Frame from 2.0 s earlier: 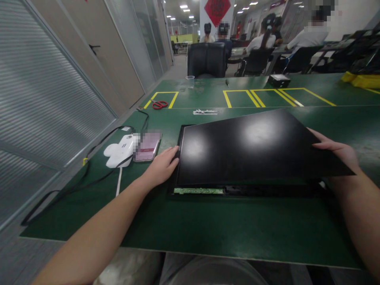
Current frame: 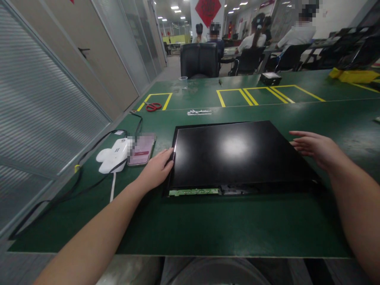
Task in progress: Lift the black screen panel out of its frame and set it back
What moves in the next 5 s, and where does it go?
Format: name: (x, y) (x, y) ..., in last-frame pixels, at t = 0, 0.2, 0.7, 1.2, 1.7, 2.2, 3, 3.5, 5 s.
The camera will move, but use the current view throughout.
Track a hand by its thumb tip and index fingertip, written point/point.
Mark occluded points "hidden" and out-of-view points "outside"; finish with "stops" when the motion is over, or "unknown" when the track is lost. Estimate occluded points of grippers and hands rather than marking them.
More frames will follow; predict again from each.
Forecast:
left hand: (172, 161)/(175, 149) (173, 161)/(175, 149) (172, 161)/(174, 149) (173, 161)/(174, 150) (181, 170)/(175, 149) (183, 186)/(183, 156) (182, 186)/(186, 160) (182, 186)/(187, 162) (170, 185)/(184, 162)
right hand: (292, 142)/(288, 135) (293, 141)/(288, 138) (289, 143)/(287, 140) (291, 140)/(287, 140) (284, 148)/(283, 145) (286, 179)/(274, 143) (285, 181)/(270, 146) (285, 180)/(271, 146) (279, 157)/(276, 145)

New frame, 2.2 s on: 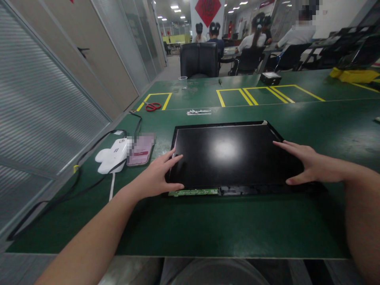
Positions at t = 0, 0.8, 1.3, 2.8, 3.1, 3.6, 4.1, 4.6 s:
left hand: (182, 186)/(182, 156) (181, 186)/(186, 160) (182, 186)/(187, 162) (169, 185)/(183, 162) (170, 185)/(184, 164) (171, 182)/(184, 166) (175, 183)/(185, 165) (176, 183)/(185, 165)
right hand: (285, 179)/(274, 143) (285, 181)/(270, 146) (285, 180)/(271, 146) (278, 158)/(275, 145) (278, 156)/(276, 145) (278, 155)/(276, 145) (276, 158)/(275, 145) (284, 179)/(274, 147)

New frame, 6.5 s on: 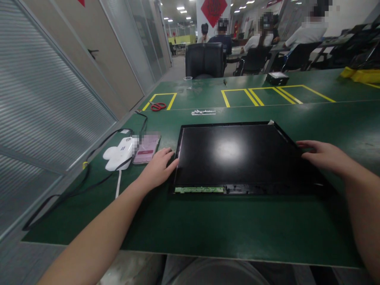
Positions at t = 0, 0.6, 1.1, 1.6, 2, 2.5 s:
left hand: (179, 160)/(176, 154) (178, 158)/(184, 148) (175, 156)/(169, 146) (179, 156)/(182, 149) (184, 162)/(182, 151) (182, 160)/(182, 145)
right hand: (300, 153)/(292, 146) (296, 153)/(290, 142) (298, 153)/(286, 144) (297, 153)/(286, 144) (292, 152)/(285, 144) (286, 145)/(287, 144)

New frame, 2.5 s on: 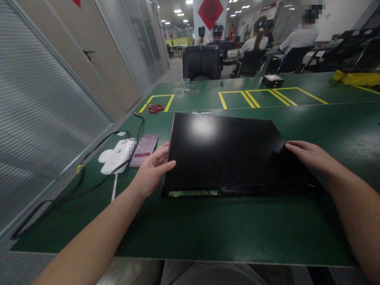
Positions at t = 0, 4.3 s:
black screen panel: (232, 150) (300, 127)
right hand: (282, 146)/(283, 145) (337, 135)/(347, 135)

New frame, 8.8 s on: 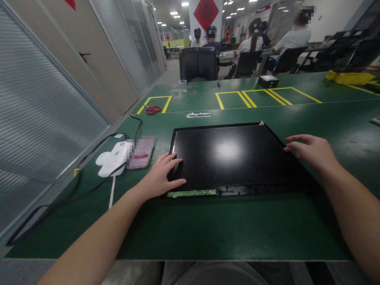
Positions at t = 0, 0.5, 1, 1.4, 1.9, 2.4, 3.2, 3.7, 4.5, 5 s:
left hand: (186, 181)/(182, 162) (185, 180)/(182, 161) (174, 167)/(175, 159) (166, 171)/(177, 163) (164, 173)/(178, 162) (163, 173)/(177, 162) (164, 174)/(176, 164) (165, 172)/(176, 162) (172, 170)/(177, 163) (173, 166)/(175, 156)

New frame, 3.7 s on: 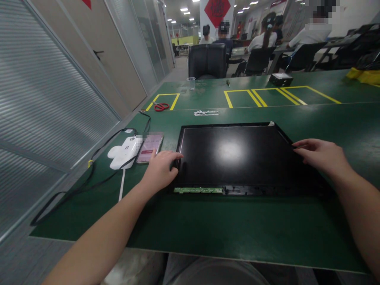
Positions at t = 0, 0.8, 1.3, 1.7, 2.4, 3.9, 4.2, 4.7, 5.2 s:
black screen panel: (239, 154) (239, 154) (239, 154) (239, 154) (239, 151) (240, 152) (239, 152) (239, 152) (239, 146)
left hand: (172, 168)/(182, 159) (178, 166)/(183, 160) (179, 163)/(182, 153) (180, 162)/(177, 154) (179, 155)/(185, 148) (187, 156)/(186, 152) (182, 160)/(186, 156) (186, 160)/(185, 157) (184, 160)/(186, 148)
right hand: (295, 151)/(293, 149) (295, 150)/(293, 149) (300, 148)/(297, 147) (303, 148)/(302, 148) (302, 149)/(298, 149) (302, 148)/(298, 149) (302, 148)/(297, 149) (300, 149)/(296, 149) (296, 145)/(295, 146)

